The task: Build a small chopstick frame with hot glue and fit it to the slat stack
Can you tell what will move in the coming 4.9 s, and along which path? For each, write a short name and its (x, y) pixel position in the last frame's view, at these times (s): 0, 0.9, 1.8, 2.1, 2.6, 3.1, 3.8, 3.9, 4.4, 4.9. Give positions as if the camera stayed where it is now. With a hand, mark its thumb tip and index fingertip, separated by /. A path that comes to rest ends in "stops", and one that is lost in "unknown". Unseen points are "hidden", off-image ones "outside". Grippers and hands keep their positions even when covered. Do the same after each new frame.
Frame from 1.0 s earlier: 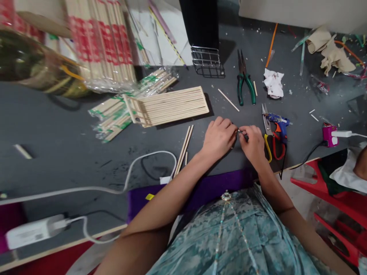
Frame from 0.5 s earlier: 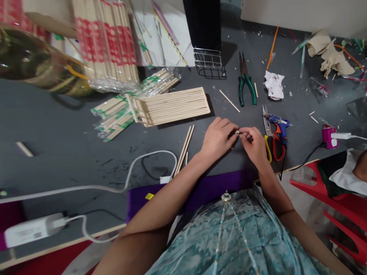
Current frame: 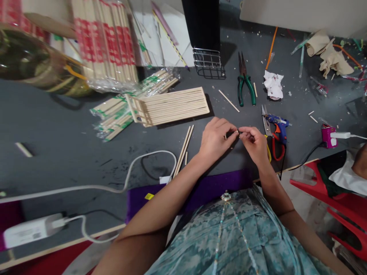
right hand: (241, 135)/(238, 131) (241, 135)/(236, 130) (240, 135)/(235, 133) (240, 135)/(235, 134) (238, 136)/(237, 136) (239, 136)/(238, 138) (243, 140)/(240, 140) (243, 139)/(241, 139) (242, 139)/(237, 137) (244, 139)/(241, 138)

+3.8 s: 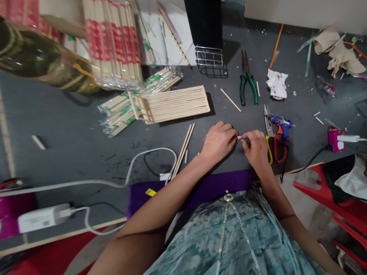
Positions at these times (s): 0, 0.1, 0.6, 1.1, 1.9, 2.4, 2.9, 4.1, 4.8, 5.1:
small chopstick frame: (238, 137) (239, 138) (239, 137) (241, 137) (236, 136) (236, 137) (236, 136) (238, 132) (236, 128) (236, 128)
small dark cutter blade: (246, 141) (247, 141) (245, 140) (248, 141) (248, 140) (248, 139) (243, 136) (250, 135) (286, 131) (274, 130)
left hand: (235, 137)/(235, 137) (235, 138)/(235, 137) (238, 136)/(237, 140) (238, 136)/(239, 137) (235, 137)/(239, 132) (238, 136)/(239, 133) (237, 134)/(238, 132) (239, 133)/(240, 128) (237, 126)/(239, 129) (233, 127)/(239, 125)
right hand: (244, 140)/(241, 140) (244, 140)/(242, 140) (243, 139)/(239, 137) (245, 139)/(242, 138) (239, 137)/(237, 136) (240, 136)/(237, 135) (240, 135)/(236, 133) (245, 130)/(241, 130) (282, 120)/(277, 127) (291, 122)/(285, 133)

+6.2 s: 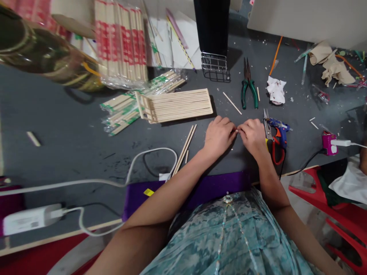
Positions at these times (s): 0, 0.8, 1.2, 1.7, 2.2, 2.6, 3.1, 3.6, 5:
small dark cutter blade: (241, 131) (242, 131) (241, 131) (242, 130) (247, 141) (247, 134) (243, 131) (243, 134) (245, 134)
right hand: (239, 129)/(237, 131) (240, 130)/(238, 132) (239, 129)/(238, 131) (242, 128)/(239, 130) (244, 140)/(245, 142) (244, 131)/(240, 133) (241, 129)/(237, 129) (240, 131)/(237, 132) (242, 132)/(238, 133)

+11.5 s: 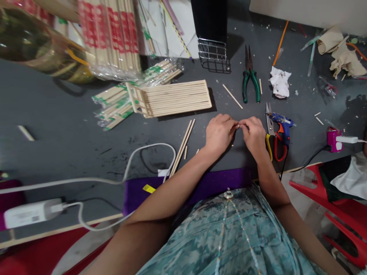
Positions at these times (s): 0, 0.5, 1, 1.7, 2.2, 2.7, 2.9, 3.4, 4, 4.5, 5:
small chopstick frame: (237, 126) (237, 126) (237, 126) (237, 126) (237, 126) (237, 125) (237, 125) (237, 126) (237, 126) (235, 125) (229, 131)
left hand: (237, 125)/(238, 126) (236, 125)/(238, 126) (237, 125)/(238, 126) (237, 125)/(238, 125) (236, 126)/(239, 124) (236, 126)/(238, 125) (235, 126)/(239, 125) (235, 126)/(238, 125) (234, 126)/(239, 125) (232, 125)/(239, 123) (228, 120)/(236, 121)

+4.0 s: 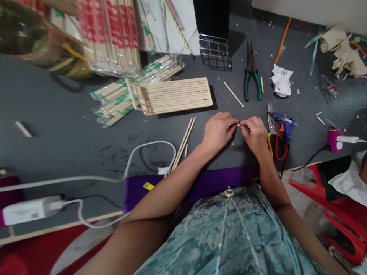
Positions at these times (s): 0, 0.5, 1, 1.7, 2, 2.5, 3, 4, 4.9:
small chopstick frame: (237, 125) (236, 124) (230, 129) (231, 128) (234, 123) stops
left hand: (235, 124)/(239, 124) (233, 123)/(239, 122) (229, 118)/(237, 120) (232, 122)/(235, 121) stops
right hand: (241, 125)/(239, 127) (242, 125)/(239, 126) (238, 126)/(235, 127) (248, 124)/(244, 126) (243, 122)/(239, 124) stops

